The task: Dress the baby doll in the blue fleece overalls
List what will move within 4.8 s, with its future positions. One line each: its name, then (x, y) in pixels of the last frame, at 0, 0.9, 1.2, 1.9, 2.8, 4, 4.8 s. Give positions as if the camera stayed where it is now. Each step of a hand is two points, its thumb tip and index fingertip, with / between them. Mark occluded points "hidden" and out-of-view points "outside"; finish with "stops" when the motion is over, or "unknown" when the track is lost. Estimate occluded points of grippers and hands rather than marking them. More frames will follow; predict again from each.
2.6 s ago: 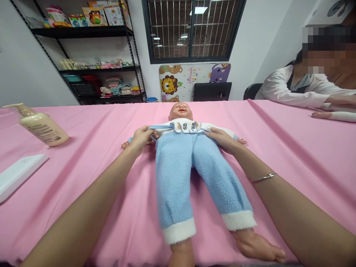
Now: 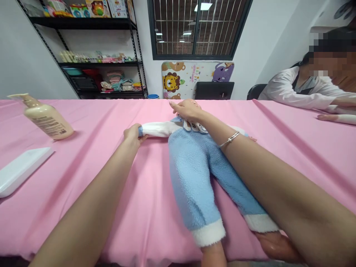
left hand: (141, 125)/(138, 125) (174, 123)/(166, 134) (174, 121)/(171, 130) (216, 121)/(218, 119) (215, 128)/(216, 124) (237, 116)/(230, 93) (183, 118)/(178, 124)
right hand: (169, 104)/(176, 115) (220, 135)/(220, 138) (226, 136)/(220, 134) (229, 139)/(236, 133) (231, 116)/(226, 122) (219, 119)/(218, 117) (219, 122)/(214, 130)

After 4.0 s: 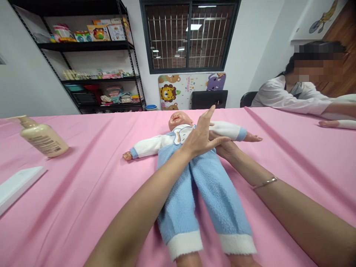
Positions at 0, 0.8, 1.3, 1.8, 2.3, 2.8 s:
blue fleece overalls: (192, 174) (191, 173) (193, 174) (192, 166) (194, 163) (194, 162)
left hand: (223, 130)/(214, 109) (174, 132)/(170, 137) (168, 154)/(164, 158) (165, 143)/(160, 150) (171, 148)/(168, 148) (175, 143)/(173, 143)
right hand: (209, 132)/(208, 129) (210, 134)/(206, 141) (215, 143)/(220, 144) (212, 146)/(212, 144) (206, 142)/(210, 140) (206, 146)/(210, 144)

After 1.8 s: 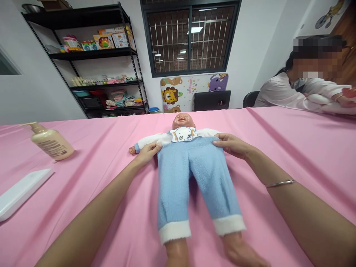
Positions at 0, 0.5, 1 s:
left hand: (164, 145)/(159, 153) (169, 151)/(167, 151) (173, 146)/(172, 145)

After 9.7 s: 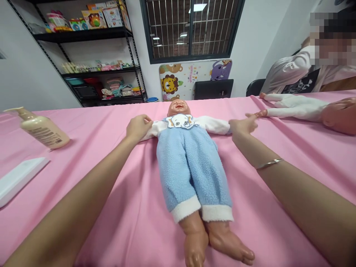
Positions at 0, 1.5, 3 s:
left hand: (153, 124)/(152, 124) (139, 129)/(138, 134) (160, 138)/(160, 136)

